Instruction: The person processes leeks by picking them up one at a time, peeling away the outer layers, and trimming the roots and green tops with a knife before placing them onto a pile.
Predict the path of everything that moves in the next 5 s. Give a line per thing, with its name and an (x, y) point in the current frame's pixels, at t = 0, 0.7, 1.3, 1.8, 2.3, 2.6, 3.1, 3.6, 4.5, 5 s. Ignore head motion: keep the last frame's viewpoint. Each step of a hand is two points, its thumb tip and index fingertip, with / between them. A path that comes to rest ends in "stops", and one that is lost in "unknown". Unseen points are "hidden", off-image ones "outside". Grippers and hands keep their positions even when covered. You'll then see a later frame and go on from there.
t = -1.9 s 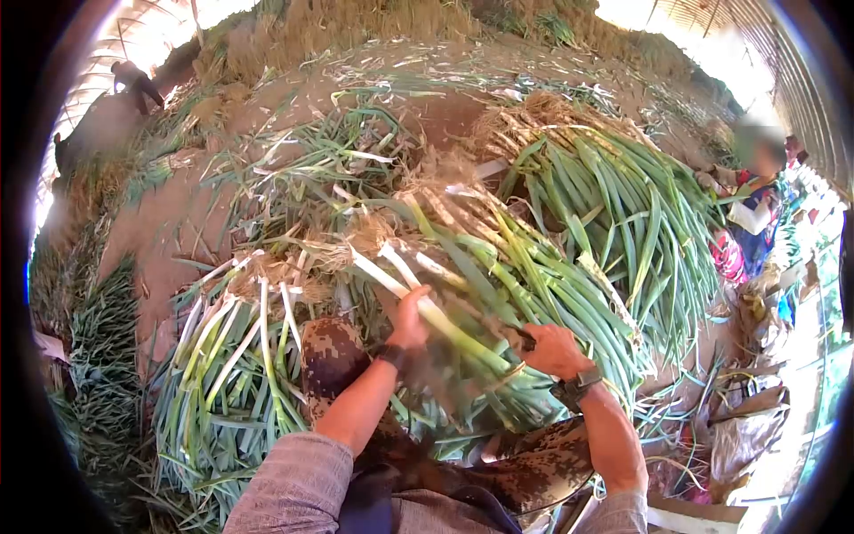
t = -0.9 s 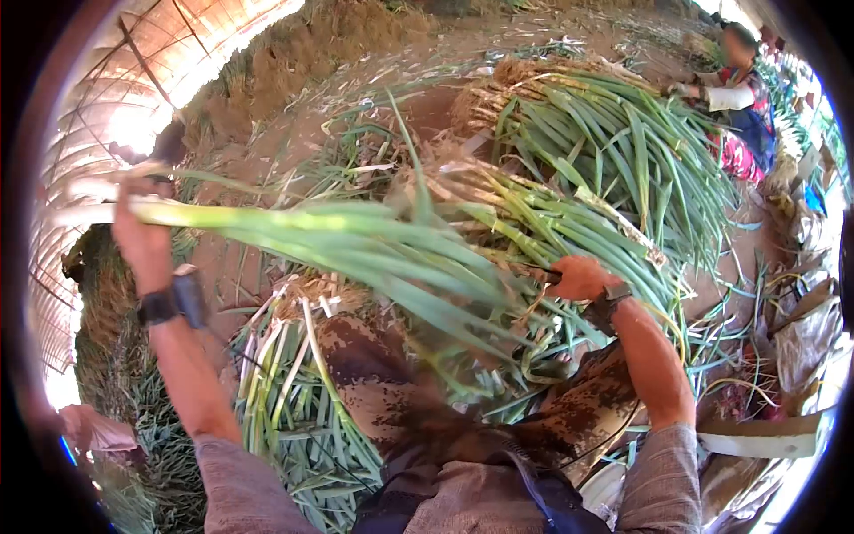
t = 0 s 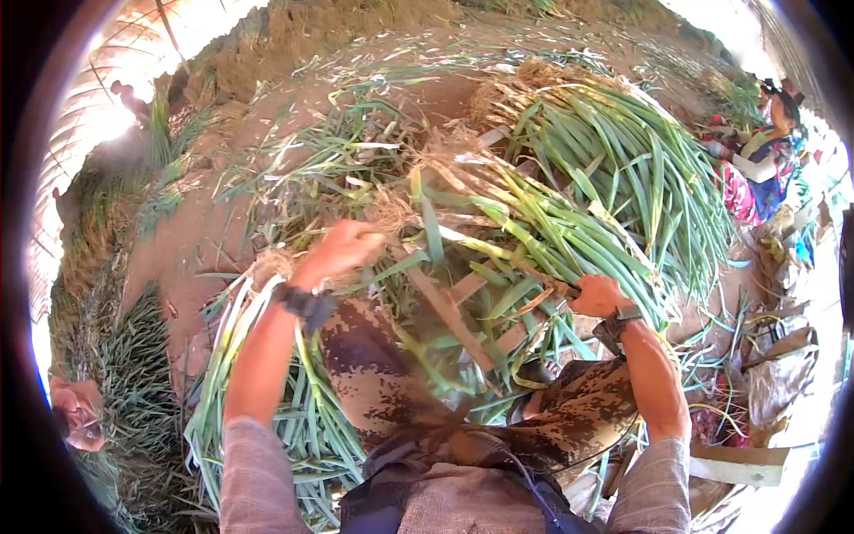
knife with dark handle: (544, 280) (550, 269) (543, 252) (523, 284) (529, 254) (525, 235) (527, 261) (534, 269) (528, 249) (516, 232)
leek with green leaves: (487, 248) (509, 256) (444, 258) (457, 256) (503, 255) (510, 251) (492, 259) (492, 271) (499, 264) (495, 264)
left hand: (379, 236)/(376, 240) (481, 230)/(479, 241) (416, 194)/(432, 202) (433, 206)/(441, 212) (489, 228)/(495, 230) (499, 233)/(506, 240) (463, 226)/(475, 232) (454, 230)/(443, 220) (474, 225)/(480, 220) (469, 227)/(484, 227)
right hand: (569, 300)/(580, 291) (567, 290)/(578, 287) (560, 275)/(568, 270) (539, 302)/(549, 293) (537, 262)/(552, 264) (530, 243)/(541, 247) (545, 280)/(555, 280) (552, 292)/(560, 285) (533, 261)/(542, 256) (520, 247)/(528, 239)

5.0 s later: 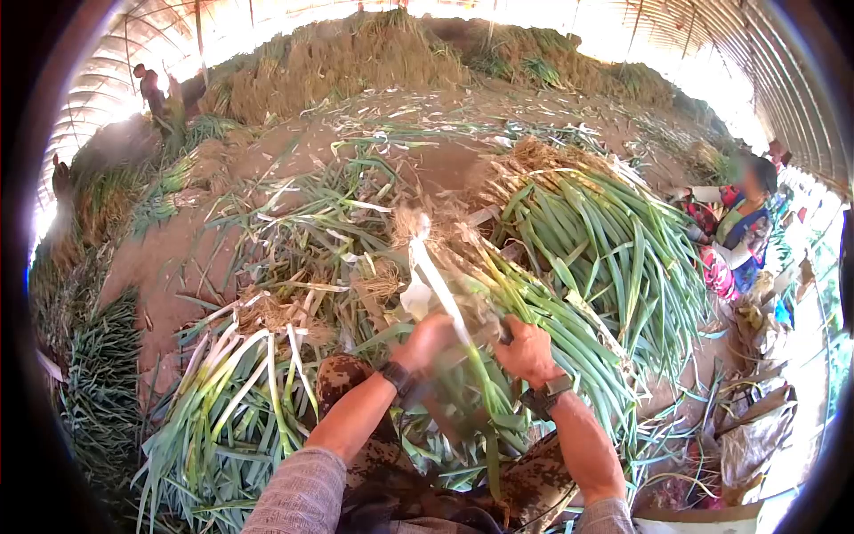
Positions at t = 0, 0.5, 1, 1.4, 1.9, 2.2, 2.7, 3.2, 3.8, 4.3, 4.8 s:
knife with dark handle: (494, 320) (481, 327) (483, 322) (518, 352) (523, 349) (522, 352) (546, 358) (550, 354) (546, 392) (526, 376) (514, 356)
leek with green leaves: (471, 350) (454, 354) (455, 358) (322, 262) (167, 319) hidden hidden hidden hidden hidden hidden
leek with green leaves: hidden hidden hidden hidden (487, 303) (487, 303) (489, 304) (507, 336) (491, 353) (495, 364) (497, 356)
left hand: (450, 312)/(464, 312) (409, 291)/(441, 330) (411, 292)/(450, 328) (228, 167)/(267, 174) (180, 269)/(175, 277) (356, 281)/(346, 296) (497, 311)/(494, 311) (512, 341)/(514, 343) (503, 356)/(508, 360) (490, 350)/(505, 360) (496, 354)/(504, 357)
right hand: (496, 335)/(505, 327) (491, 341)/(504, 337) (502, 343)/(507, 332) (533, 369)/(542, 364) (541, 374)/(551, 366) (538, 378)/(548, 372) (549, 371)/(555, 370) (562, 373)/(569, 371) (555, 396)/(561, 383) (541, 388)/(551, 384) (525, 366)/(534, 365)

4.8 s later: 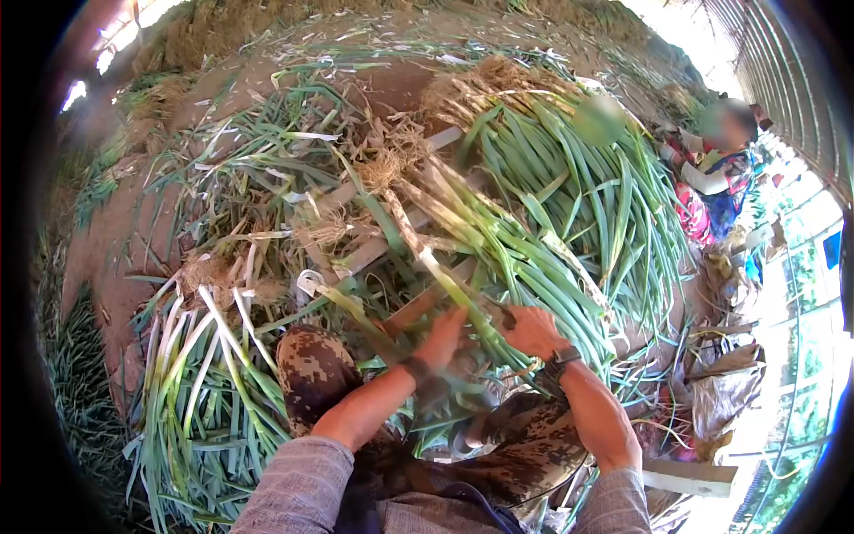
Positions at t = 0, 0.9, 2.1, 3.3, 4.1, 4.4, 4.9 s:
knife with dark handle: (487, 307) (485, 285) (508, 290) (499, 293) (499, 297) (497, 302) (517, 292)
leek with green leaves: (467, 307) (462, 295) (486, 320) (481, 331) (435, 293) (203, 133) (110, 328)
left hand: (466, 304)/(474, 306) (437, 266)/(438, 264) (446, 243)/(451, 242) (428, 253)/(433, 252) (326, 176)/(338, 178) unknown
right hand: (501, 320)/(510, 316) (492, 303)/(501, 296) (511, 309)/(519, 293) (507, 311)/(514, 297) (515, 321)/(521, 311) (520, 334)/(529, 324) (531, 326)/(538, 322)

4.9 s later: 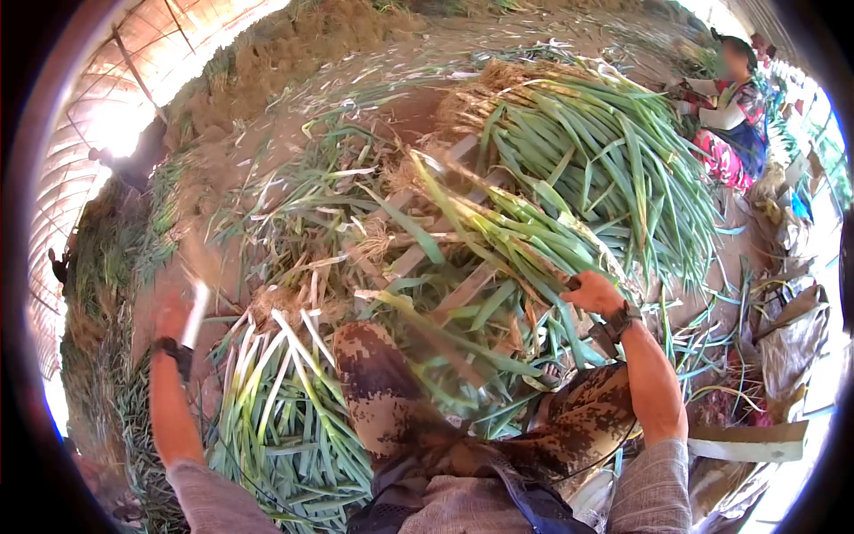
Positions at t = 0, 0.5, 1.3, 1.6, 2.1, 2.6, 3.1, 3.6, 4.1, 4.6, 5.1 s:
knife with dark handle: (544, 264) (526, 267) (548, 291) (547, 299) (535, 276) (535, 263) (539, 271) (531, 268) (543, 279) (520, 276) (515, 281)
leek with green leaves: (478, 243) (478, 243) (515, 285) (513, 287) (510, 263) (509, 257) (529, 293) (528, 291) (530, 293) (516, 292) (496, 296)
left hand: (188, 298)/(173, 279) (463, 226)/(461, 231) (518, 283)/(522, 281) (510, 280)/(515, 274) (503, 263)/(506, 260) (489, 229)/(482, 237) (521, 282)/(525, 284) (522, 279)/(524, 283) (517, 272)/(519, 271) (506, 272)/(506, 271) (486, 269)/(487, 272)
right hand: (562, 294)/(572, 290) (549, 290)/(563, 287) (571, 305)/(579, 303) (571, 313)/(581, 309) (547, 287)/(561, 287) (548, 280)/(561, 281) (552, 288)/(564, 287) (541, 279)/(553, 281) (566, 301)/(576, 299) (543, 291)/(553, 288) (528, 289)/(539, 285)

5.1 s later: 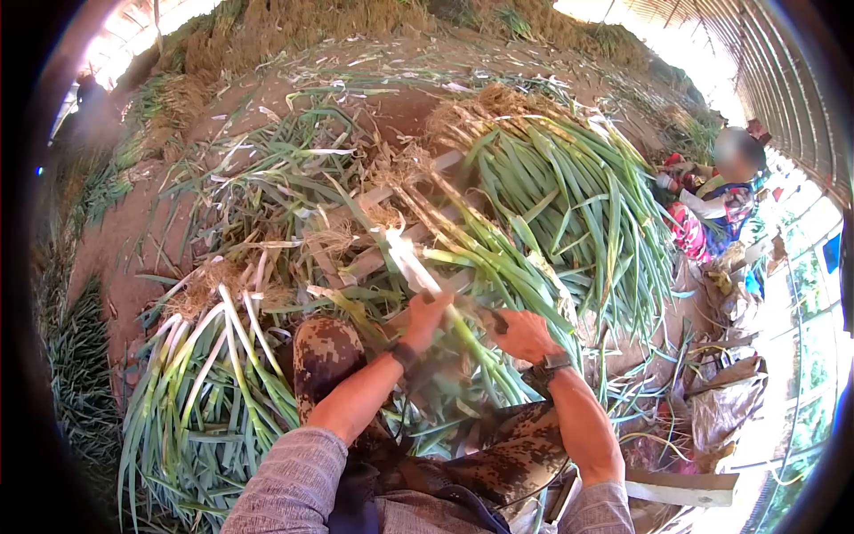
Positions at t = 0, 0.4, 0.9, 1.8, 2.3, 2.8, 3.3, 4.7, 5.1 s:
knife with dark handle: (478, 311) (453, 293) (458, 304) (500, 277) (521, 221) (549, 221) (535, 244) (463, 313) (456, 313)
leek with green leaves: (458, 323) (457, 321) (446, 333) (120, 218) hidden hidden hidden hidden hidden
left hand: (448, 292)/(447, 295) (446, 294)/(444, 297) (429, 306)/(436, 306) (106, 121)/(106, 120) (364, 307)/(358, 278) (587, 387)/(590, 364) (575, 423)/(575, 395) (591, 392)/(602, 387) (572, 416)/(593, 412)
right hand: (491, 322)/(500, 319) (473, 309)/(484, 307) (477, 319)/(482, 314) (500, 306)/(507, 295) (513, 268)/(517, 267) (558, 265)/(574, 260) (542, 284)/(551, 283) (496, 325)/(503, 330) (498, 329)/(504, 331)

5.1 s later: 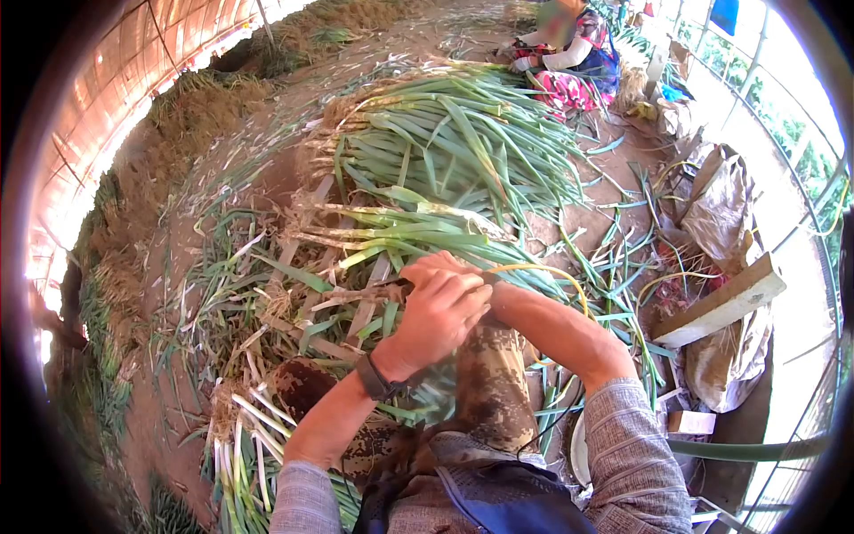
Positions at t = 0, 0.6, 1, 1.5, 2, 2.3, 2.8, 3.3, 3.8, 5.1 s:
knife with dark handle: (370, 291) (372, 221) (399, 240) (407, 256) (390, 269) (389, 279) (396, 246) (398, 222) (405, 221) (340, 280)
leek with green leaves: (374, 251) (374, 251) (374, 251) (374, 251) (374, 251) (374, 251) (341, 249) (261, 235) (209, 225) (305, 284)
left hand: (483, 306)/(493, 290) (493, 312)/(473, 286) (472, 295)/(458, 276) (433, 285)/(434, 285) (362, 271)/(370, 271) (346, 265)/(352, 266) (309, 251)/(313, 250) (223, 198)/(233, 200) (188, 196)/(199, 190) (274, 245)/(284, 247)
right hand: (411, 281)/(419, 279) (404, 243)/(418, 238) (418, 251)/(426, 231) (421, 268)/(434, 260) (418, 276)/(415, 262) (411, 285)/(410, 274) (412, 263)/(414, 246) (426, 251)/(430, 232) (429, 247)/(435, 236) (368, 290)/(358, 274)

